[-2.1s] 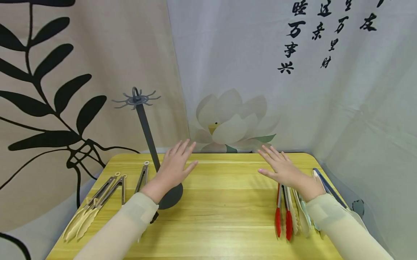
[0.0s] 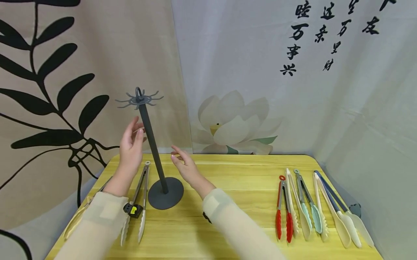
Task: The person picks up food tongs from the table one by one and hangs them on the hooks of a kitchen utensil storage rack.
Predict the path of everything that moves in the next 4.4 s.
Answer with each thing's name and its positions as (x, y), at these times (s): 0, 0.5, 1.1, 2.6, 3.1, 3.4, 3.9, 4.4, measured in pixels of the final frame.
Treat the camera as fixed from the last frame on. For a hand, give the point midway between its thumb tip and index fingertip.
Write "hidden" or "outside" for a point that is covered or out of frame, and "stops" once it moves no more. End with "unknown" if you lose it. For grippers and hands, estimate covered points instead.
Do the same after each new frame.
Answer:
dark gray utensil rack: (153, 146) (153, 146) (152, 146) (165, 146) (171, 146) (177, 146) (184, 146) (194, 146)
left hand: (136, 123) (140, 122) (143, 125) (157, 126) (164, 126) (169, 126) (177, 126) (189, 126)
right hand: (167, 151) (154, 148) (151, 149) (163, 149) (169, 149) (173, 149) (180, 149) (190, 148)

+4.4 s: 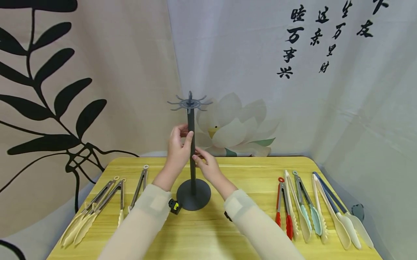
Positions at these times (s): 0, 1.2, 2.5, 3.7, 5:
dark gray utensil rack: (192, 149) (202, 149) (218, 149) stops
left hand: (187, 128) (197, 131) (216, 130) (207, 136) (151, 174)
right hand: (188, 151) (199, 152) (215, 152) (217, 152) (231, 142)

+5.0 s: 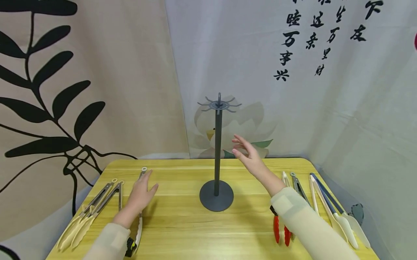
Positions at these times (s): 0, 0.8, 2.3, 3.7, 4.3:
white-tipped steel tongs: (139, 215) (139, 215) (139, 205) (137, 205) (140, 198)
left hand: (150, 176) (137, 191) (135, 195) (135, 196) (136, 189)
right hand: (230, 143) (242, 111) (214, 101) stops

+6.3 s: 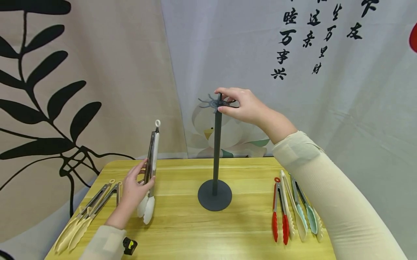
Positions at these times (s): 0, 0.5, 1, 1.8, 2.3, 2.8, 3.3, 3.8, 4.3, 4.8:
white-tipped steel tongs: (151, 170) (153, 168) (159, 166) (170, 162) (173, 158) (178, 155) (182, 154) (185, 154) (188, 154) (191, 154)
left hand: (147, 167) (150, 166) (155, 164) (166, 161) (169, 159) (173, 157) (177, 156) (180, 156) (184, 156) (187, 156)

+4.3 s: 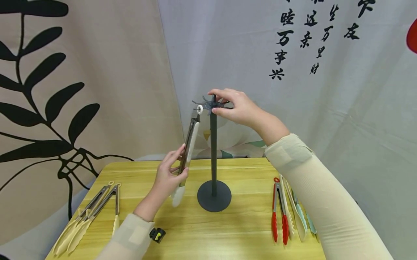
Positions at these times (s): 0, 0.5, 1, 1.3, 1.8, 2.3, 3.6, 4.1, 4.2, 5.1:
white-tipped steel tongs: (186, 155) (189, 155) (194, 156) (199, 155) (202, 154) (205, 150) stops
left hand: (182, 157) (185, 157) (191, 158) (196, 157) (199, 157) (198, 156) (177, 164) (162, 171) (159, 172) (139, 181)

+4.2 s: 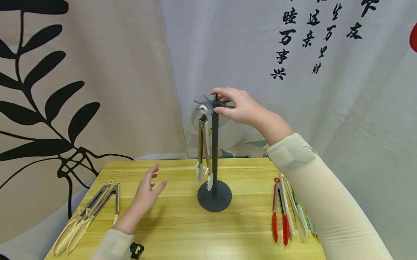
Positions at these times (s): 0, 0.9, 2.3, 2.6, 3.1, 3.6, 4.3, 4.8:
left hand: (159, 172) (139, 180) (123, 188) (122, 190) (117, 193) (111, 197) (112, 201) (112, 205)
right hand: (209, 101) (212, 103) (213, 100) (216, 100) stops

